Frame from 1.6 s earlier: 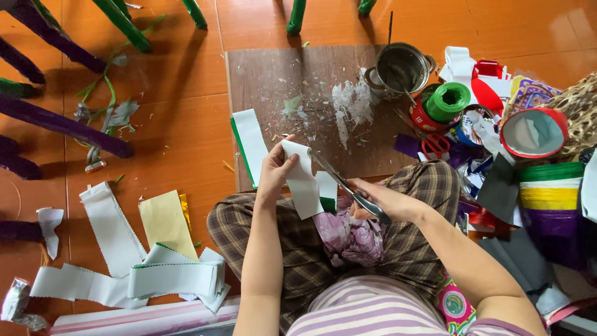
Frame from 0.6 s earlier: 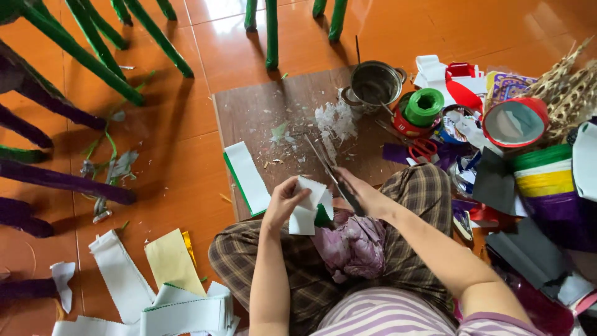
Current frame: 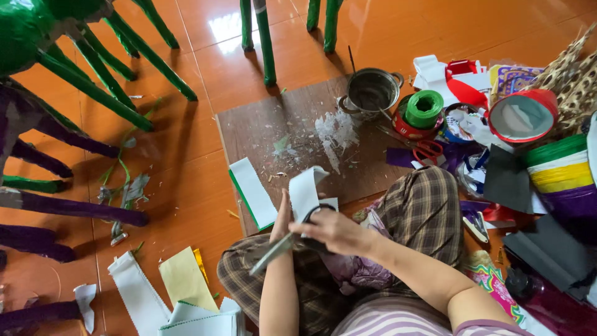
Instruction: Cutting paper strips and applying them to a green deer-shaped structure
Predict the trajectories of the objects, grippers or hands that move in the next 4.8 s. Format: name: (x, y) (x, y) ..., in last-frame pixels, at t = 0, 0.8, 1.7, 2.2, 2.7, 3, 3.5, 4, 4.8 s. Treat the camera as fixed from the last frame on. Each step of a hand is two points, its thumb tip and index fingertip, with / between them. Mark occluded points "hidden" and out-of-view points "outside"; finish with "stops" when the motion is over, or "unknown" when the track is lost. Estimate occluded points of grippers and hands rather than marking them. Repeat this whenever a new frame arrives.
black-handled scissors: (293, 239) (335, 218) (348, 177) (329, 133) stops
stack of green-and-white paper strips: (305, 194) (297, 201) (284, 194) (269, 199) (272, 200) (284, 200) (323, 178) (331, 177) (331, 177)
short white paper offcut: (328, 204) (328, 204) (328, 204) (322, 211) (366, 146) (381, 138) (382, 154) stops
green deer figure with woven head: (287, 23) (287, 23) (287, 23) (287, 23) (287, 23) (287, 23) (287, 23) (287, 23) outside
left hand: (281, 177)/(311, 187) (295, 193)/(292, 183) (283, 193)/(283, 187) (268, 189)/(267, 188) (269, 189)/(271, 188) (286, 186)/(286, 188) (307, 204)/(300, 185) (301, 190)/(299, 192) (312, 191)/(308, 192)
right hand: (312, 227)/(290, 224) (348, 241)/(331, 214) (338, 199)/(340, 176) (325, 244)/(318, 223) (380, 146)/(375, 145) (374, 156)/(368, 156) (322, 147)/(329, 128) (248, 9)/outside (260, 71)/(263, 61)

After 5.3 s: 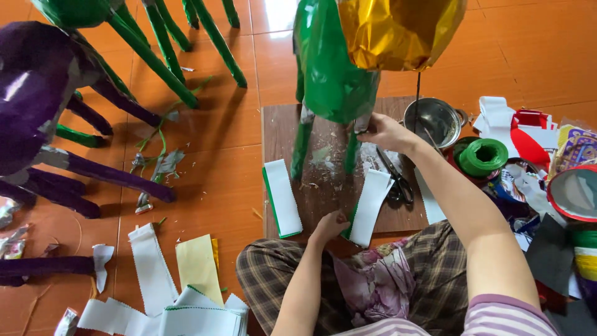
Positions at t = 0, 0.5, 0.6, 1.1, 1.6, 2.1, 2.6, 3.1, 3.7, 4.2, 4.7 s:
stack of green-and-white paper strips: (369, 207) (369, 207) (369, 207) (369, 207) (364, 210) (357, 214) stops
green deer figure with woven head: (340, 70) (335, 61) (335, 62) (357, 95) stops
thin glue applicator stick: (431, 139) (431, 139) (431, 139) (431, 139) (431, 142) (444, 180) (426, 223) (331, 203) (349, 259) (343, 198) (372, 185)
single green-and-white paper strip: hidden hidden hidden hidden hidden hidden (333, 214) (326, 214) (325, 202) (328, 204) (333, 204)
left hand: (351, 223)/(344, 221) (352, 225)/(344, 223) (352, 226)/(344, 223) (353, 229)/(347, 226) (354, 235)/(338, 212) (340, 232)/(339, 227) (323, 233)/(322, 231) (326, 233)/(322, 233) (321, 222)/(319, 229) (328, 230)/(327, 227) (337, 224)/(328, 222)
right hand: (359, 138)/(355, 124) (356, 133)/(349, 116) (355, 132)/(349, 117) (373, 138)/(362, 107) (437, 161)/(435, 156) (448, 206)/(442, 193) (425, 220)/(417, 214) (359, 223)/(343, 208) (365, 277)/(355, 268) (362, 230)/(356, 217) (385, 216)/(379, 200)

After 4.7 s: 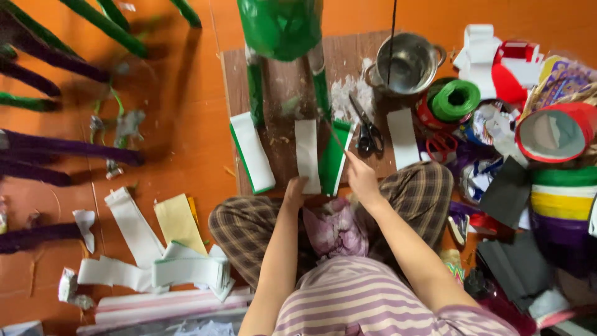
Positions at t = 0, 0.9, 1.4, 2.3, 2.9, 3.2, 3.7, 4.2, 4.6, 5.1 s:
thin glue applicator stick: (334, 135) (409, 102) stops
single green-and-white paper strip: (307, 155) (335, 173) (304, 75) outside outside outside outside outside outside outside
left hand: (310, 175)/(303, 173) (319, 199)/(316, 177) (262, 97)/(276, 72) outside outside outside outside outside outside outside
right hand: (352, 166)/(346, 150) (357, 147)/(348, 144) (327, 63)/(315, 70) outside outside outside outside outside outside outside

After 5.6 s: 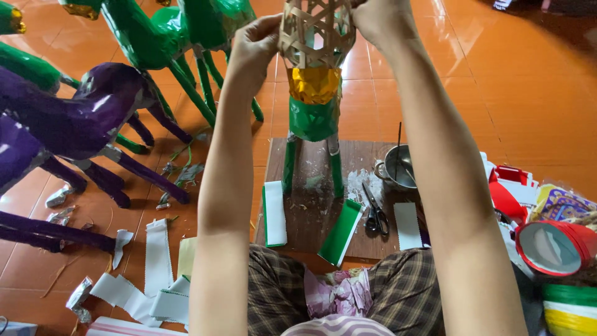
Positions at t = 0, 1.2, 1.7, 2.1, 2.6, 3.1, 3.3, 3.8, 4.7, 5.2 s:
stack of green-and-white paper strips: (274, 215) (274, 215) (274, 215) (274, 215) (274, 215) (274, 215) (274, 215) (274, 215) (266, 202) (266, 206)
left hand: (283, 33)/(289, 17) (289, 23)/(310, 10) (291, 27)/outside (255, 66)/(247, 44) (187, 236)/(184, 237) (186, 258)/(186, 256) (198, 247)/(189, 246) (191, 251)/(180, 249) (232, 202)/(233, 199) (251, 202)/(249, 208)

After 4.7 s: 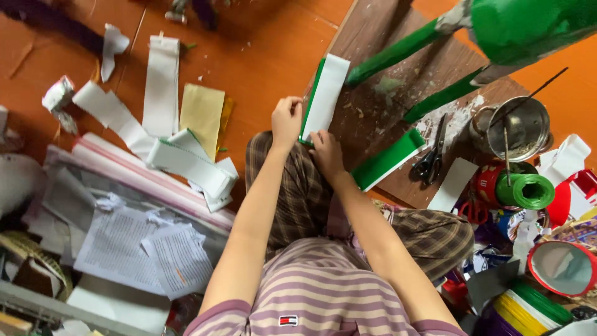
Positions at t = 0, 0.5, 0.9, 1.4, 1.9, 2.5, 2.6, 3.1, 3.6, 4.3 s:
thin glue applicator stick: (506, 156) (506, 156) (506, 156) (506, 156) (506, 156) (506, 156) (512, 160) (494, 171) (374, 138) (366, 206)
stack of green-and-white paper strips: (323, 99) (322, 103) (333, 158) (357, 193) (377, 176) (386, 132) stops
single green-and-white paper strip: hidden hidden hidden hidden (394, 172) (370, 161) (369, 160) (380, 143) (360, 140) (362, 127)
left hand: (301, 106)/(303, 103) (316, 107)/(308, 108) (348, 157)/(354, 127) (380, 198)/(397, 173) (398, 194)/(395, 194) (365, 166)/(360, 157) (366, 166)/(359, 151) (362, 154)/(358, 148) (351, 155)/(347, 147) (357, 140)/(349, 140)
right hand: (311, 152)/(312, 135) (316, 147)/(317, 142) (378, 175)/(379, 164) (430, 194)/(430, 181) (405, 205)/(402, 198) (477, 178)/(486, 176) (509, 178)/(518, 178) (519, 209)/(512, 199) (398, 166)/(393, 157) (375, 218)/(372, 210)

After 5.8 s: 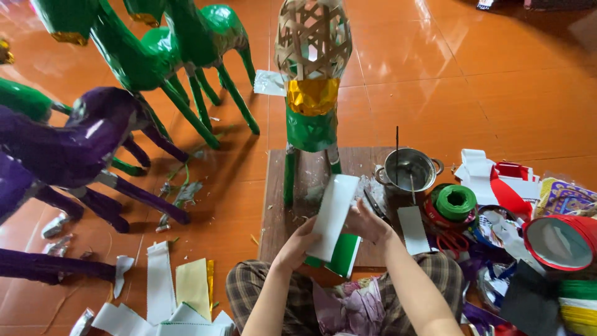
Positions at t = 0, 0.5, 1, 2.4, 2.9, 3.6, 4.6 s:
single green-and-white paper strip: (332, 217) (334, 157) (300, 109) (305, 72) (296, 73) (300, 63) (301, 66)
left hand: (321, 236)/(316, 218) (319, 201)/(331, 193) (257, 96)/(271, 89) (310, 82)/(296, 63) (306, 80)/(296, 65) (312, 73)/(289, 49) (270, 65)/(262, 38)
right hand: (359, 199)/(334, 207) (345, 142)/(325, 140) (333, 87)/(314, 85) (334, 69)/(312, 76) (337, 72)/(347, 49) (336, 62)/(350, 22) (332, 64)/(342, 23)

